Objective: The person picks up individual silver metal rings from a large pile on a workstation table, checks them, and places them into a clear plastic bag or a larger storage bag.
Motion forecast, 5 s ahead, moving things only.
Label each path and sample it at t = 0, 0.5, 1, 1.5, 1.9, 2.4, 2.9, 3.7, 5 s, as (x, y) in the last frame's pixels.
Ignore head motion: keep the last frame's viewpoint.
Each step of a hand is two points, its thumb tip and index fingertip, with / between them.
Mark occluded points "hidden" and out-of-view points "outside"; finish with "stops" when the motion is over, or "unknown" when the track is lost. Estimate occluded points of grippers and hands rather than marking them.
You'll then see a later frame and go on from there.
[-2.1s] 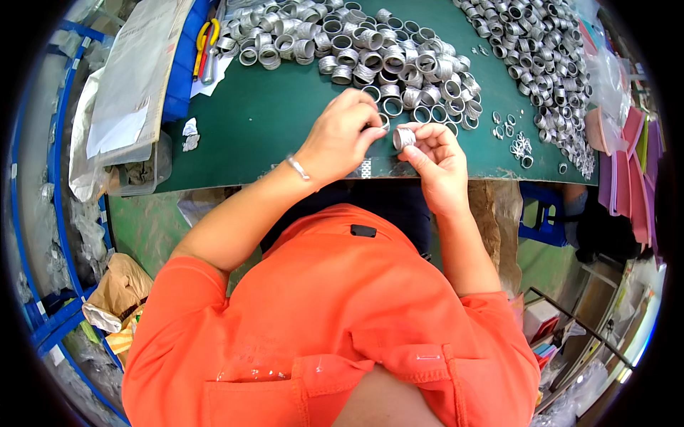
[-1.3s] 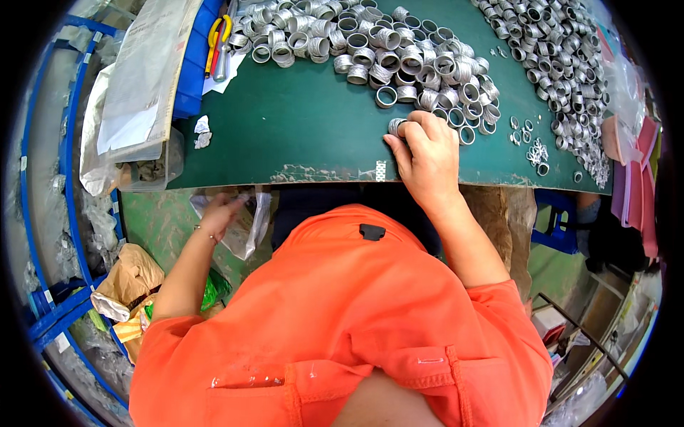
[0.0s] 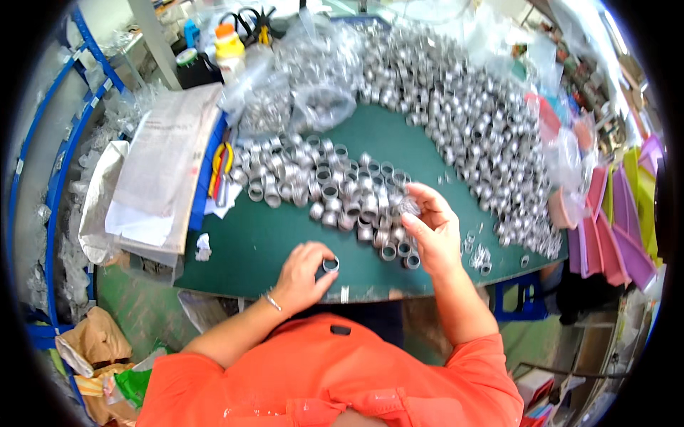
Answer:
silver threaded ring: (330, 264) (336, 266) (334, 261) (348, 260) (337, 268) (339, 271) (332, 289) hidden hidden
silver threaded ring: (388, 252) (388, 252) (388, 252) (388, 247) (392, 252) (371, 264) (355, 279) hidden hidden
left hand: (333, 273)/(329, 259) (339, 275)/(340, 257) (337, 270)/(342, 246) (336, 257)/(347, 248) (333, 263)/(335, 257) (331, 271)/(345, 258) (335, 276)/(352, 265) (237, 323)/(232, 306) (225, 328)/(231, 319)
right hand: (398, 219)/(404, 188) (401, 52)/(401, 49) (400, 240)/(407, 232) (381, 241)/(390, 227) (386, 240)/(393, 232) (374, 260)/(371, 251) (361, 277)/(363, 272) (389, 257)/(393, 253) (377, 253)/(382, 239)

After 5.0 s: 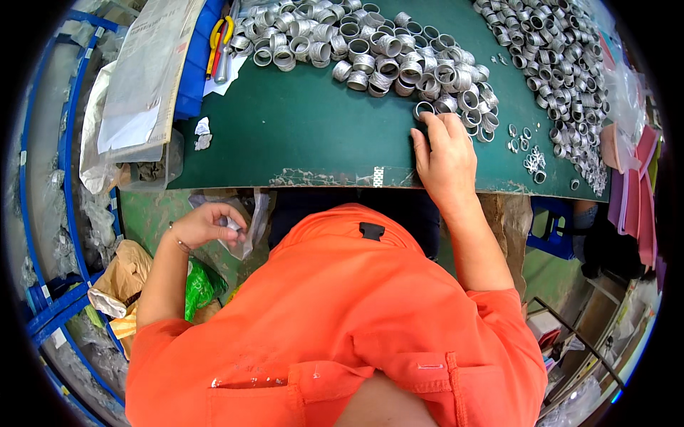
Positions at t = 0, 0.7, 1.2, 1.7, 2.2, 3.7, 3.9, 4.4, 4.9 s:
silver threaded ring: (424, 110) (411, 129) (294, 164) hidden hidden hidden hidden hidden hidden
silver threaded ring: hidden hidden hidden (415, 68) (436, 92) (401, 101) (392, 105) (363, 124) (232, 214)
silver threaded ring: hidden hidden hidden hidden (384, 49) (352, 93) (356, 111) (344, 121) hidden
left hand: (235, 231)/(243, 220) (351, 81)/(359, 73) (296, 183)/(312, 168) (280, 227)/(278, 210) (388, 41)/(387, 29) (350, 88)/(355, 80) (355, 108)/(366, 98) (355, 124)/(368, 108) (238, 227)/(237, 218)
right hand: (419, 133)/(425, 116) (406, 144)/(425, 116) (405, 131)/(395, 119) (424, 71)/(423, 61) (430, 86)/(429, 77) (398, 97)/(397, 88) (397, 99)/(395, 88) (384, 119)/(379, 110) (379, 113)/(387, 104)

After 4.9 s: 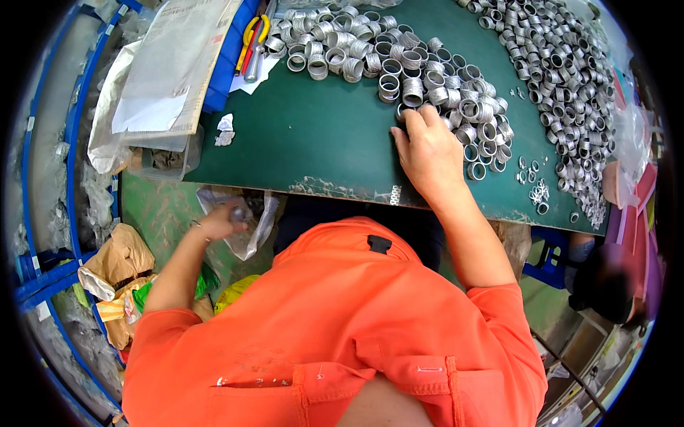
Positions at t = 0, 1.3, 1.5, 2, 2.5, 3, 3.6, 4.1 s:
silver threaded ring: hidden (422, 120) (423, 138) (426, 155) (242, 215) hidden hidden hidden
silver threaded ring: hidden (402, 105) (402, 105) (408, 138) hidden hidden hidden hidden
silver threaded ring: hidden hidden hidden hidden (474, 170) (466, 157) (241, 228) hidden
silver threaded ring: hidden hidden hidden hidden (468, 151) (459, 177) hidden hidden
left hand: (245, 227)/(244, 218) (244, 221)/(244, 212) (271, 237)/(272, 222) (402, 130)/(406, 118) (250, 224)/(250, 207) (410, 195)/(405, 195) (252, 227)/(254, 232) (328, 228)/(330, 217)
right hand: (400, 132)/(408, 125) (428, 125)/(430, 116) (429, 137)/(430, 130) (430, 160)/(430, 152) (478, 172)/(487, 170) (468, 168)/(469, 165) (472, 146)/(479, 141) (492, 115)/(495, 105)

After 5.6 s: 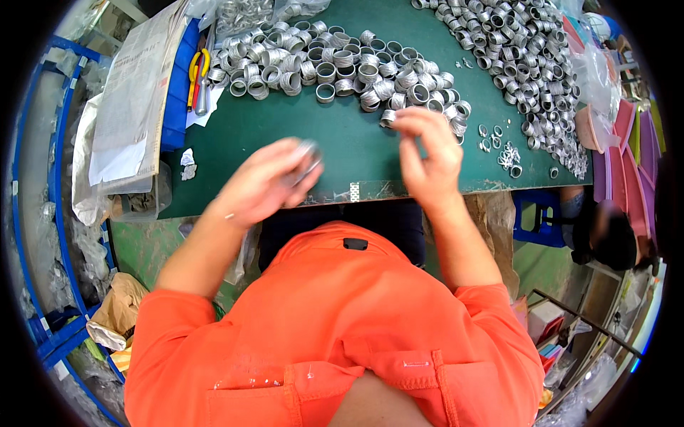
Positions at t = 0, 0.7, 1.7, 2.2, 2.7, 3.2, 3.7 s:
silver threaded ring: hidden (413, 106) (268, 195) hidden hidden hidden hidden
silver threaded ring: hidden hidden hidden (403, 97) (407, 129) (219, 242) hidden
silver threaded ring: hidden hidden hidden hidden hidden (424, 124) (431, 136)
left hand: (292, 153)/(304, 166) (314, 208)/(321, 193) (267, 196)/(279, 188) (259, 249)/(258, 233) (361, 118)/(368, 108) (224, 244)/(226, 242) (372, 140)/(384, 129)
right hand: (405, 134)/(398, 125) (422, 112)/(427, 104) (393, 122)/(397, 116) (403, 108)/(409, 106) (404, 147)/(415, 123) (416, 123)/(424, 113) (428, 132)/(428, 126)

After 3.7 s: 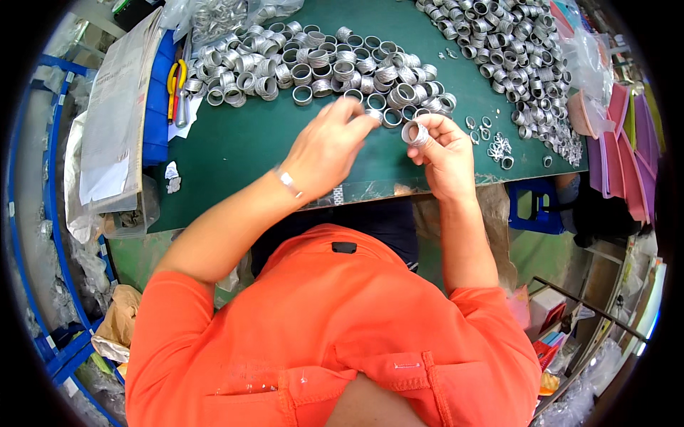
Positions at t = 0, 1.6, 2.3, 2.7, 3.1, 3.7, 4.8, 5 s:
silver threaded ring: hidden (409, 118) (209, 271) hidden hidden hidden hidden hidden
left hand: (354, 141)/(365, 129) (352, 113)/(352, 104) (210, 255)/(214, 254) (242, 251)/(240, 244) (307, 179)/(290, 125) (279, 162)/(262, 142) (229, 249)/(220, 240) (289, 216)/(278, 206)
right hand: (411, 129)/(412, 122) (408, 133)/(418, 101) (436, 110)/(451, 87) (385, 132)/(401, 95) (300, 161)/(301, 125) (325, 164)/(325, 145) (331, 166)/(329, 158) (329, 175)/(332, 163)

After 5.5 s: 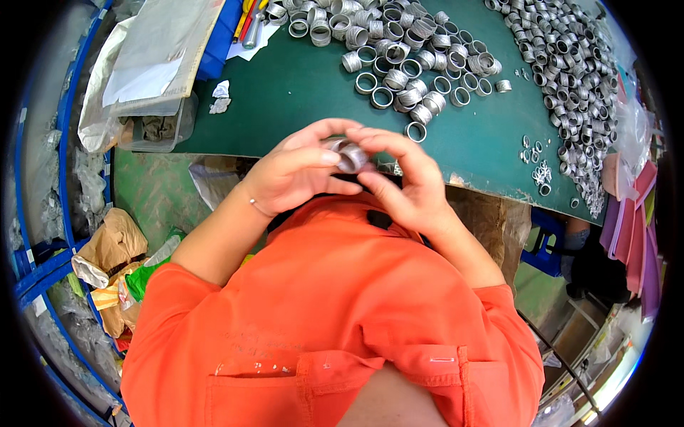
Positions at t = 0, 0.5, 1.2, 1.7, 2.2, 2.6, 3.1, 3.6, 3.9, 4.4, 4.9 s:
silver threaded ring: (416, 131) (418, 136) (401, 136) hidden hidden hidden hidden hidden hidden hidden hidden
silver threaded ring: (382, 97) (382, 97) (373, 130) hidden hidden hidden hidden hidden hidden hidden hidden
silver threaded ring: (421, 114) (421, 114) (421, 114) (405, 97) (430, 116) (267, 173) hidden hidden hidden hidden hidden
silver threaded ring: hidden hidden hidden hidden hidden hidden (454, 110) (373, 144) (238, 193) hidden hidden
silver threaded ring: hidden hidden hidden hidden (404, 101) (404, 101) (404, 101) (369, 141) hidden hidden hidden
silver threaded ring: hidden hidden hidden hidden hidden hidden (431, 125) (431, 125) (429, 127) (437, 135) (388, 134)
silver threaded ring: hidden hidden hidden hidden hidden hidden (393, 80) (393, 80) (393, 80) (393, 80) (370, 121)
left hand: (334, 150)/(352, 131) (259, 198)/(257, 185) (347, 115)/(371, 110) (239, 193)/(235, 174) (367, 92)/(367, 85) (270, 179)/(282, 177) (317, 196)/(316, 186) (375, 120)/(388, 125) (251, 194)/(253, 197) (368, 119)/(380, 109) (375, 131)/(391, 111)
right hand: (370, 171)/(375, 140) (412, 149)/(422, 141) (395, 156)/(404, 126) (420, 99)/(419, 83) (431, 111)/(429, 103) (421, 115)/(425, 103) (455, 106)/(453, 94) (408, 151)/(401, 144) (425, 131)/(434, 117) (437, 131)/(434, 119) (405, 141)/(395, 138)

